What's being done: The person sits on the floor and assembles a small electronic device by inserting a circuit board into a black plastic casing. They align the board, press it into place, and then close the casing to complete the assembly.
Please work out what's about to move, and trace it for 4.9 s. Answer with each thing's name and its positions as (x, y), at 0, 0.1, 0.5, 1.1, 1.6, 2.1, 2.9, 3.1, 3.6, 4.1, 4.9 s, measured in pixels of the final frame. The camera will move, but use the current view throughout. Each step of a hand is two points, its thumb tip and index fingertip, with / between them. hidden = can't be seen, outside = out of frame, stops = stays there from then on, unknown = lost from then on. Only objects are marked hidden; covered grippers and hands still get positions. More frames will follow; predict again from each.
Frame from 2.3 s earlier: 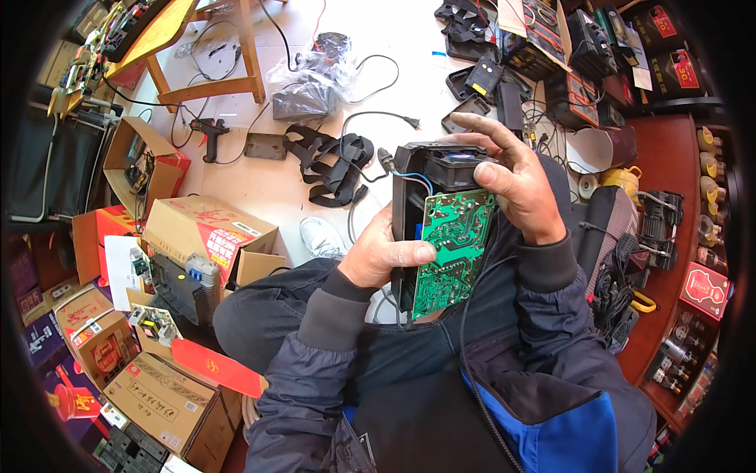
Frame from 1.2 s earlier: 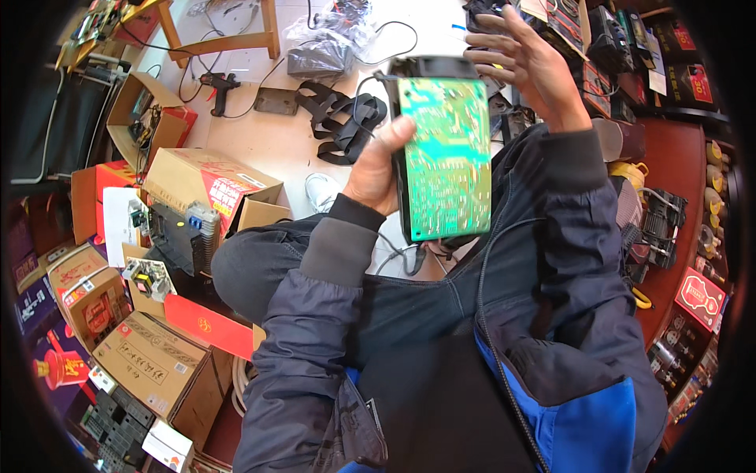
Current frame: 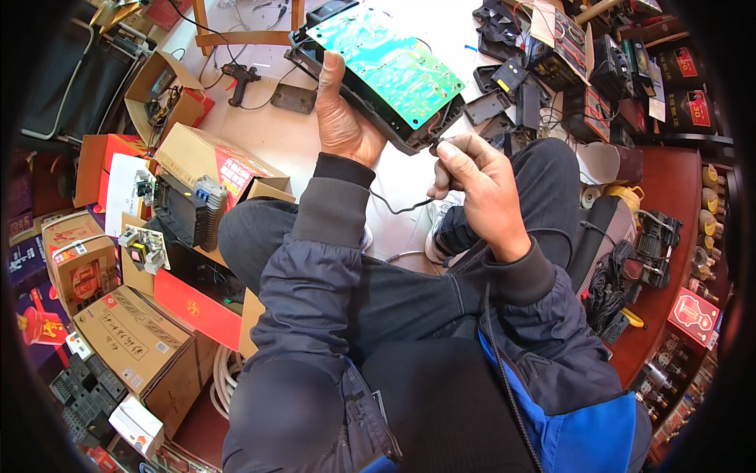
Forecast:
green circuit board: (387, 64) (389, 65) (388, 65) (396, 81) (472, 187) (457, 172) (468, 179) (468, 177) (466, 177) stops
black plastic casing with cables: (373, 80) (375, 82) (373, 83) (380, 89) (452, 166) (442, 147) (447, 151) stops
left hand: (321, 54)/(363, 32) (319, 54)/(363, 32) (326, 56)/(370, 35) (320, 67)/(381, 46) (454, 154)/(470, 147) (418, 135)/(456, 136) (450, 146)/(468, 143) (450, 146)/(471, 146) (447, 144)/(468, 141) (449, 149)/(470, 144) (437, 150)/(466, 140)
right hand: (444, 147)/(435, 156) (445, 144)/(435, 156) (443, 149)/(437, 153) (512, 126)/(504, 125) (417, 99)/(428, 64) (427, 43)/(418, 35) (452, 53)/(440, 48) (458, 52)/(436, 30) (461, 62)/(440, 39) (465, 62)/(441, 39) (461, 61)/(445, 47)

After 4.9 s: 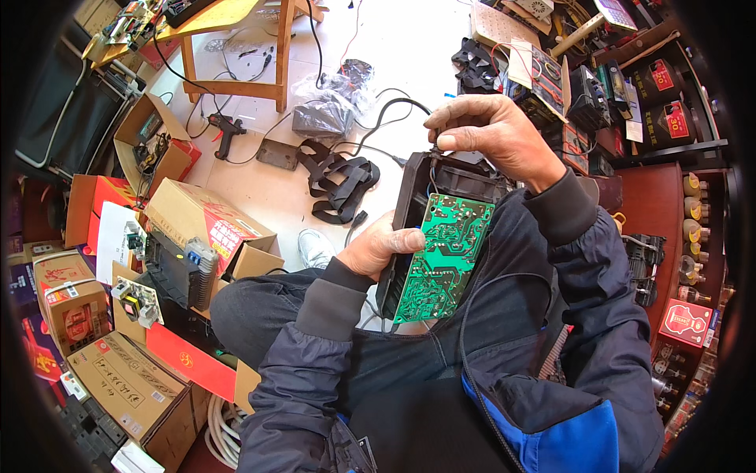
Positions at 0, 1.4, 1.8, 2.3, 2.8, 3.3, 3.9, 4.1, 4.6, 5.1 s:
green circuit board: (444, 257) (443, 251) (413, 207) (398, 180) (402, 180) (400, 183) (393, 187) (388, 190) (385, 180) (386, 184)
black plastic casing with cables: (425, 231) (427, 229) (401, 195) (382, 184) (381, 187) (380, 187) (377, 184) stops
left hand: (420, 236)/(448, 210) (414, 225)/(445, 209) (358, 173)/(412, 157) (349, 162)/(388, 143) (314, 159)/(385, 137) (310, 163)/(386, 138) (307, 169)/(373, 139) (300, 169)/(366, 136) stops
right hand: (444, 141)/(428, 123) (448, 125)/(428, 99) (473, 152)/(450, 131) (405, 247)/(437, 173) (407, 242)/(432, 185) (407, 249)/(440, 188) (401, 256)/(445, 185) (391, 272)/(447, 180) (399, 260)/(445, 184) (402, 259)/(445, 188)

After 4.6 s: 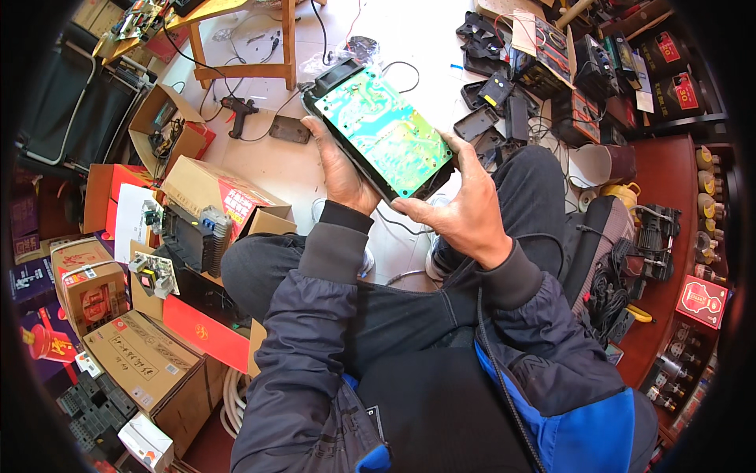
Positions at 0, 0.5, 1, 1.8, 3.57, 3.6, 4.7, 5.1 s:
green circuit board: (384, 130) (384, 133) (384, 135) (384, 139) (427, 187) (427, 188) (442, 213) (437, 191)
black plastic casing with cables: (376, 132) (373, 134) (372, 137) (373, 139) (407, 170) (408, 170) (426, 193) (424, 178)
left hand: (299, 121)/(358, 93) (302, 122)/(361, 94) (308, 124)/(371, 96) (313, 124)/(369, 97) (346, 133)/(412, 114) (347, 133)/(412, 114) (389, 137)/(438, 133) (368, 114)/(434, 121)
right hand: (400, 205)/(442, 132) (404, 205)/(442, 136) (405, 205)/(443, 136) (399, 213)/(438, 141) (425, 105)/(413, 81) (425, 107)/(414, 82) (414, 119)/(411, 116) (438, 63)/(418, 59)

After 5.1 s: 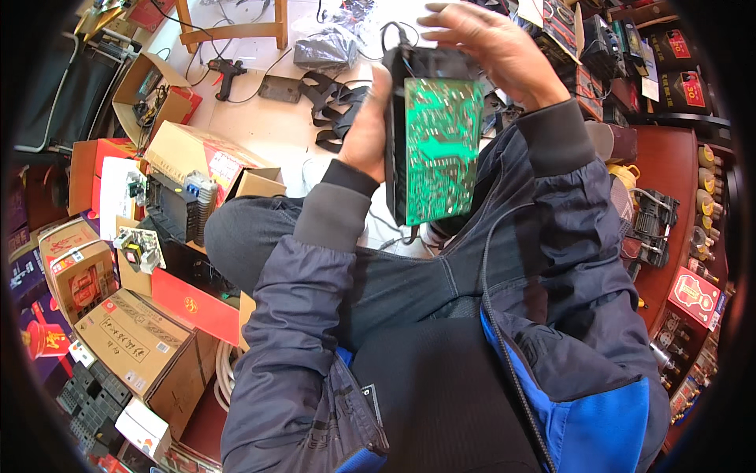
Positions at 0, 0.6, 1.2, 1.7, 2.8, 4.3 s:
green circuit board: (442, 150) (352, 77) (363, 64) (401, 47) (348, 80) hidden
black plastic casing with cables: (428, 136) (350, 90) (347, 68) (380, 54) (344, 87) (374, 111)
black plastic casing cover: (172, 210) (172, 210) (172, 210) (172, 210) (543, 33) (418, 89)
left hand: (368, 64)/(440, 77) (250, 78)/(303, 39) (274, 68)/(351, 27) (333, 48)/(355, 60) (254, 82)/(332, 35) (337, 78)/(411, 56)
right hand: (449, 14)/(425, 11) (416, 149)/(405, 115) (488, 110)/(488, 81) (158, 192)/(154, 194) (610, 95)/(601, 76) (411, 129)/(443, 43)

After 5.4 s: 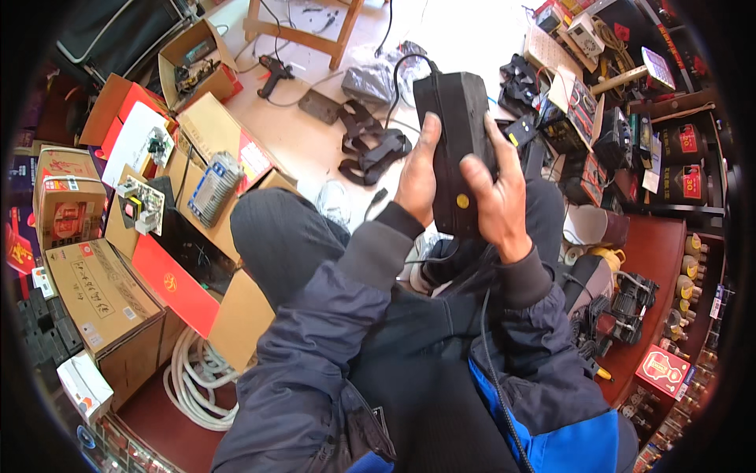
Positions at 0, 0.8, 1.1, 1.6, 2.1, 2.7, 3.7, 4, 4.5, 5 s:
black plastic casing with cables: (435, 160) (440, 162) (470, 151) (465, 167) (409, 124) (412, 121) (288, 59) (291, 62) (337, 45) (278, 13)
black plastic casing cover: (463, 151) (453, 160) (476, 192) (474, 185) (416, 116) (422, 115) (291, 23) (294, 28) (341, 31) outside
small metal-framed stool: hidden hidden hidden hidden hidden hidden (419, 284) (387, 281) (386, 280) (394, 226)
left hand: (424, 115)/(469, 117) (433, 119)/(432, 104) (473, 183)/(451, 118) (478, 190)/(459, 138) (406, 118)/(407, 109) (405, 128)/(407, 105) (247, 20)/(267, 3) (254, 23)/(273, 10) (331, 41)/(330, 36) outside
right hand: (461, 162)/(492, 119) (469, 182)/(471, 162) (503, 189)/(487, 140) (524, 117)/(486, 119) (449, 176)/(436, 160) (453, 181)/(443, 148) (453, 151)/(448, 148) (401, 286)/(404, 283) (410, 332)/(409, 336) (403, 265)/(411, 267)

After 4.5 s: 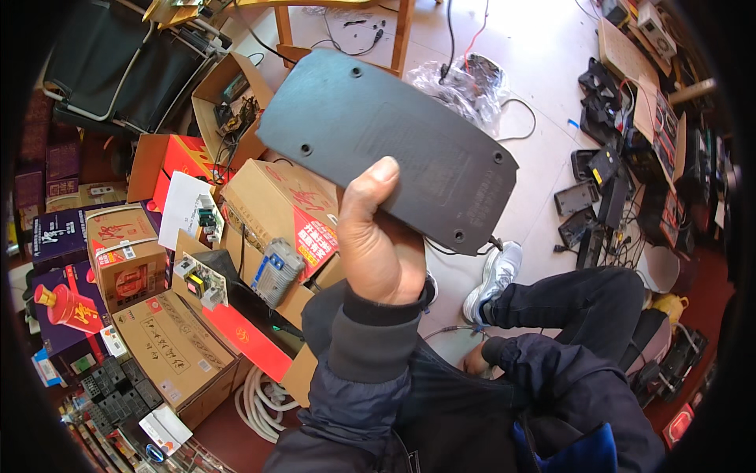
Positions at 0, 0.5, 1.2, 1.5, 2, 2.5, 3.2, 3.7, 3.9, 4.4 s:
black plastic casing with cables: (385, 160) (289, 104) (233, 102) (226, 74) (233, 103) (507, 50) (555, 45) (544, 38) (526, 46) (545, 50)
black plastic casing cover: (387, 149) (282, 59) (215, 84) (195, 59) (200, 89) (505, 48) (570, 28) (544, 35) (522, 42) (546, 51)
small metal-framed stool: (455, 331) (466, 301) (444, 263) (453, 237) (531, 284) stops
left hand: (375, 168)/(374, 134) (263, 63)/(277, 40) (177, 102)/(195, 88) (169, 67)/(182, 61) (167, 114)/(210, 84) (477, 86)/(493, 54) (571, 9)/(566, 13) outside/(531, 12) outside/(507, 12) (532, 17)/(523, 31)
right hand: (470, 382)/(470, 383) (472, 327)/(480, 323) (475, 324)/(480, 325) (469, 280)/(475, 280) (494, 185)/(483, 170) unknown

